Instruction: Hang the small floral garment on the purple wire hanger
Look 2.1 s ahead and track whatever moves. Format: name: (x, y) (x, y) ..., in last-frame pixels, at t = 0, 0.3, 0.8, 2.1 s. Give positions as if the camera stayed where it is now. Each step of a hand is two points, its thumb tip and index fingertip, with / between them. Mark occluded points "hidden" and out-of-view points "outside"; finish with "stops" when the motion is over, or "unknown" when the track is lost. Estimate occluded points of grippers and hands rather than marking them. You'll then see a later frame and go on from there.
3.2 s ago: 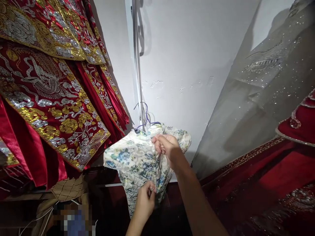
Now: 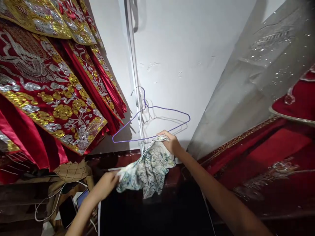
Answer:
small floral garment: (149, 170) (143, 165) (147, 162) (146, 156)
purple wire hanger: (149, 116) (149, 116) (149, 115) (143, 116)
left hand: (118, 169)/(122, 170) (114, 134)/(117, 135) (120, 131)/(123, 128) (111, 126)/(110, 128)
right hand: (162, 140)/(157, 136) (160, 139)/(163, 142) (171, 134)/(167, 126) (182, 121)/(174, 122)

